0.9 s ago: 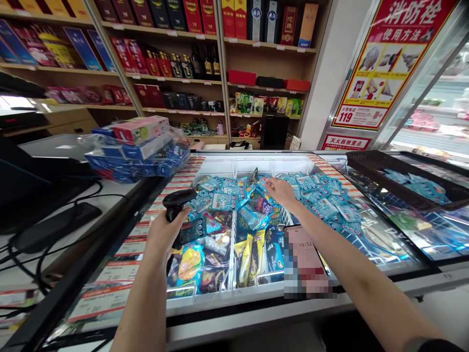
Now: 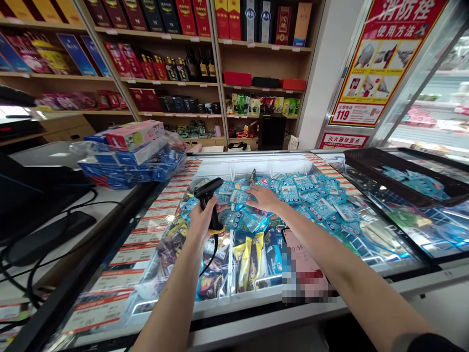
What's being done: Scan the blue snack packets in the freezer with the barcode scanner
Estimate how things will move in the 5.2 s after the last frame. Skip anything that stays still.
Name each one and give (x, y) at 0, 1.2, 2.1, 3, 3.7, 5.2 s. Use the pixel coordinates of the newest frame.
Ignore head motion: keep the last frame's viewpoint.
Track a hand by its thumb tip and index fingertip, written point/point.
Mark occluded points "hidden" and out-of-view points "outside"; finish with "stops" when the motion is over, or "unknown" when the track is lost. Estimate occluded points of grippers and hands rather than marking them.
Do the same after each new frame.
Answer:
black barcode scanner: (208, 192) (232, 187) (257, 187) (250, 186) (235, 185) (235, 190)
blue snack packet: (240, 197) (266, 187) (282, 182) (291, 181) (309, 183) hidden
left hand: (219, 197)/(216, 201) (242, 195)/(236, 197) (264, 197)/(256, 202) (256, 197)/(250, 201) (243, 195)/(236, 200) (241, 200)/(234, 204)
right hand: (246, 203)/(245, 192) (270, 183)/(272, 188) (288, 189)/(290, 189) (295, 185)/(298, 180) (304, 183)/(310, 177) (259, 198)/(261, 191)

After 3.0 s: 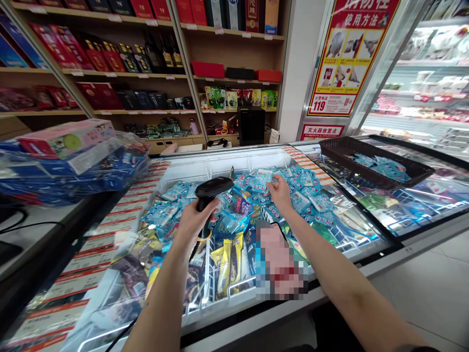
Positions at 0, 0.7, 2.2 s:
black barcode scanner: (213, 190) (198, 190) (197, 195)
blue snack packet: (263, 179) (282, 179) hidden
left hand: (220, 202)/(216, 205) (207, 200)/(202, 206) (204, 207)/(199, 211)
right hand: (267, 183)/(270, 177) (276, 179)/(283, 173) (231, 200)/(234, 193)

